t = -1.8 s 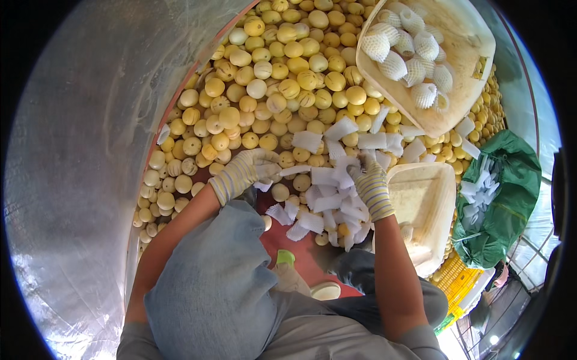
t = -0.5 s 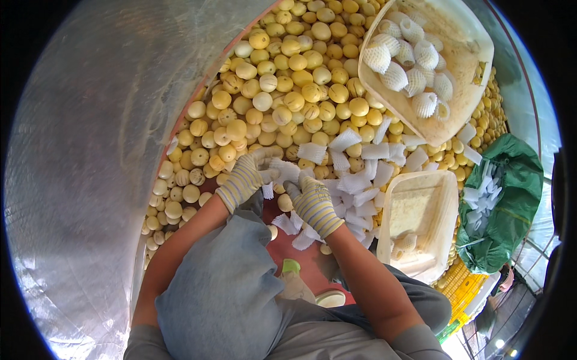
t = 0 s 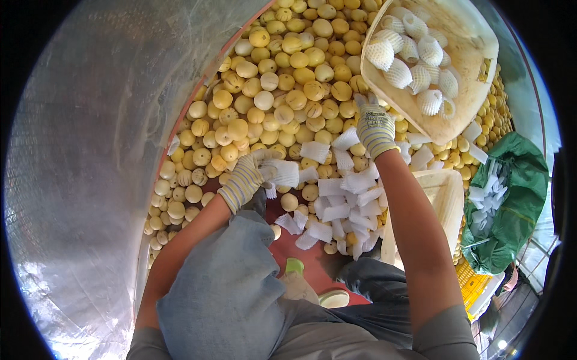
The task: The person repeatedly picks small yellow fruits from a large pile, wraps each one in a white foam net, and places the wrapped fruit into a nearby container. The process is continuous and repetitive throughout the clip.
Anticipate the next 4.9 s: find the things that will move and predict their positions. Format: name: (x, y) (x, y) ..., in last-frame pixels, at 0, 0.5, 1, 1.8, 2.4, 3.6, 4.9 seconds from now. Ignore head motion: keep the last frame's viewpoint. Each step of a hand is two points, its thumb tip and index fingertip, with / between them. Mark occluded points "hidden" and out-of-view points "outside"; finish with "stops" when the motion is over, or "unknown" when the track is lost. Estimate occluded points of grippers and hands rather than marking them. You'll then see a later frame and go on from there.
yellow fruit: (362, 102) (284, 170) (284, 168) (275, 167) hidden hidden hidden
white foam net: (280, 173) (292, 167) (301, 170) (283, 174) hidden hidden hidden
white foam net: hidden hidden hidden hidden (278, 178) (287, 174) (284, 157)
left hand: (275, 172)/(278, 156) (283, 171)/(282, 149) (276, 170)/(284, 142) (286, 175)/(282, 157) (283, 170)/(286, 167) (282, 173)/(283, 151) (272, 157)/(279, 141)
right hand: (363, 117)/(364, 101) (283, 187)/(290, 157) (310, 160)/(306, 145) (280, 188)/(284, 158) (431, 191)/(439, 186) (290, 177)/(293, 168) (317, 104)/(322, 79)

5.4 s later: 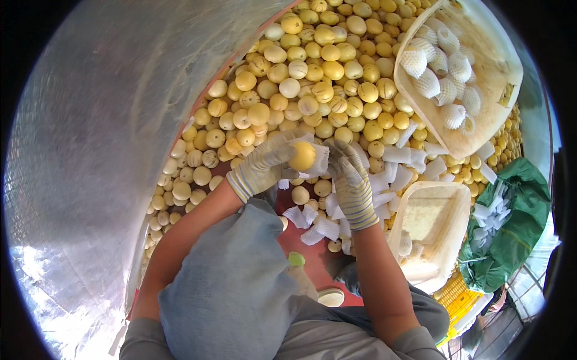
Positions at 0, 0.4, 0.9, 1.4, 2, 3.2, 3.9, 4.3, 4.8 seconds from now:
yellow fruit: (302, 156) (307, 164) (302, 176) hidden hidden hidden hidden hidden hidden
striped yellow fruit: (338, 104) (338, 104) (338, 104) (338, 104) (338, 104) (337, 103) (305, 157) (303, 160) (318, 168)
white foam net: (318, 159) (323, 166) (301, 178) hidden hidden hidden hidden hidden hidden
white foam net: hidden hidden hidden (294, 163) (319, 160) (300, 166) (321, 160) (315, 161) (318, 168)
left hand: (292, 149)/(306, 135) (302, 162)/(311, 141) (307, 166)/(311, 160) (277, 137)/(278, 139) (311, 164)/(315, 142) (299, 163)/(298, 152) (299, 148)/(311, 133) (309, 164)/(306, 140) (307, 168)/(308, 152)
right hand: (336, 159)/(330, 141) (319, 170)/(321, 152) (302, 196)/(304, 162) (429, 187)/(438, 180) (326, 170)/(332, 157) (333, 113)/(343, 91) (341, 165)/(325, 146) (316, 167)/(326, 146) (323, 178)/(331, 151)

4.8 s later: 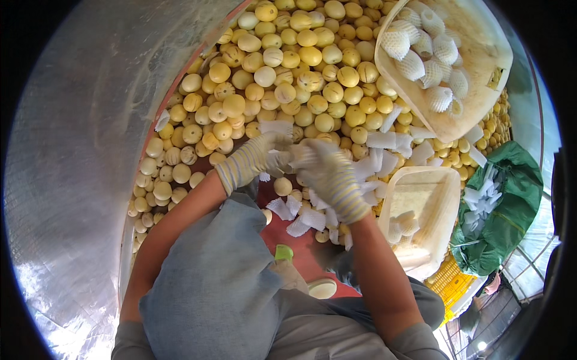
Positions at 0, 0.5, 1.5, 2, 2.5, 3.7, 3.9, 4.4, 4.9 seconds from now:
striped yellow fruit: (311, 80) (311, 80) (311, 80) (309, 79) (277, 138) (291, 162) (336, 166) hidden hidden
white foam net: hidden (275, 157) (294, 147) (281, 143) (297, 149) (284, 165) (331, 167) hidden hidden
left hand: (288, 159)/(290, 142) (276, 143)/(278, 141) (287, 150)/(291, 124) (274, 140)/(272, 126) (276, 136)/(281, 123) (289, 167)/(293, 143) (285, 147)/(290, 135) (272, 138)/(273, 134) (293, 157)/(296, 148)
right hand: (306, 167)/(312, 139) (393, 166)/(405, 156) (297, 152)/(300, 143) (310, 85)/(320, 68) (286, 155)/(289, 122) (285, 177)/(290, 140) (332, 170)/(339, 150) (355, 181)/(368, 155) (365, 165)/(369, 152)

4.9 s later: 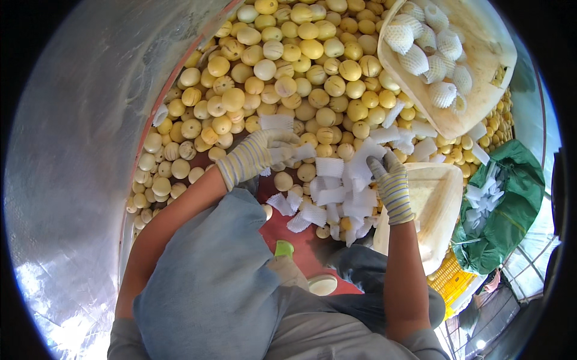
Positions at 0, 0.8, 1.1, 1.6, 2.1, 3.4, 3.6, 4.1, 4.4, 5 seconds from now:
yellow fruit: (233, 99) (233, 99) (233, 99) (233, 99) (233, 99) (293, 134) (288, 136) (293, 152) (404, 185) hidden
white foam net: (370, 156) (300, 156) (295, 160) (288, 156) (294, 153) (311, 134) (309, 140) (291, 153) (403, 185) hidden
white foam net: hidden hidden hidden hidden hidden hidden hidden hidden (274, 149) (302, 158)
left hand: (294, 153)/(297, 144) (293, 158)/(296, 154) (287, 154)/(289, 148) (282, 148)/(281, 139) (284, 143)/(284, 136) (283, 135)/(300, 102) (295, 147)/(294, 108) (298, 158)/(299, 134) (271, 151)/(268, 126) (286, 148)/(290, 149)
right hand: (367, 161)/(372, 148) (301, 164)/(305, 148) (296, 170)/(300, 154) (285, 168)/(292, 161) (293, 161)/(293, 159) (320, 140)/(296, 114) (302, 148)/(313, 122) (298, 170)/(306, 132) (400, 188)/(409, 176) (326, 162)/(335, 139)

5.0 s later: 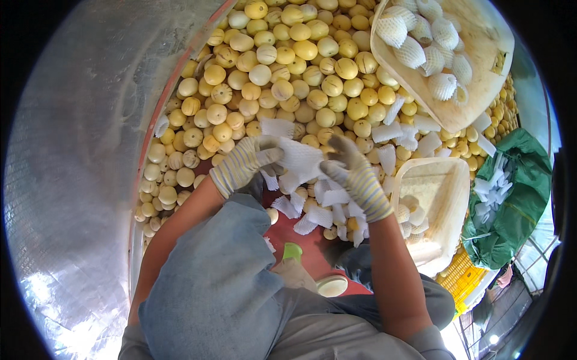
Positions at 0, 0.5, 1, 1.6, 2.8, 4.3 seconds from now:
white foam net: (300, 160) (292, 154) (292, 152) (293, 156) (245, 113) hidden
left hand: (283, 151)/(289, 152) (284, 156)/(287, 136) (286, 155)/(284, 134) (287, 159)/(293, 136) (225, 111)/(223, 90) (268, 167)/(266, 152)
right hand: (324, 163)/(333, 138) (297, 160)/(302, 147) (291, 161)/(295, 145) (302, 155)/(305, 141) (310, 161)/(308, 150) (422, 189)/(429, 179)

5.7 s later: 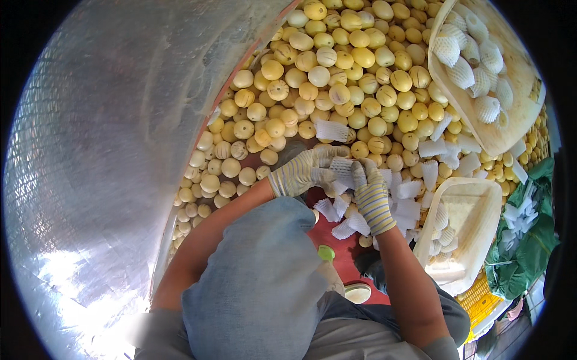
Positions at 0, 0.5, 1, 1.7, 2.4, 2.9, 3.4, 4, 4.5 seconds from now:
striped yellow fruit: (243, 98) (243, 98) (272, 115) (330, 153) (328, 154) (459, 212) hidden hidden hidden
white foam net: (342, 171) (290, 132) (249, 106) (365, 154) (335, 155) (459, 212) hidden hidden hidden
white foam net: (332, 130) (332, 130) (332, 130) (332, 130) (332, 130) (330, 132) (356, 166) (346, 162) (356, 152)
left hand: (336, 177)/(348, 154) (244, 103)/(228, 90) (256, 99)/(232, 86) (326, 142)/(343, 123) (332, 150)/(330, 138) (320, 144)/(315, 135) (341, 165)/(345, 154) (344, 155)/(341, 139) (344, 156)/(352, 139)
right hand: (354, 164)/(354, 160) (352, 178)/(354, 168) (354, 180)/(356, 169) (365, 157)/(336, 132) (342, 179)/(353, 143) (453, 218)/(461, 208) (386, 180)/(399, 148) (350, 171)/(357, 162) (355, 163)/(362, 158)

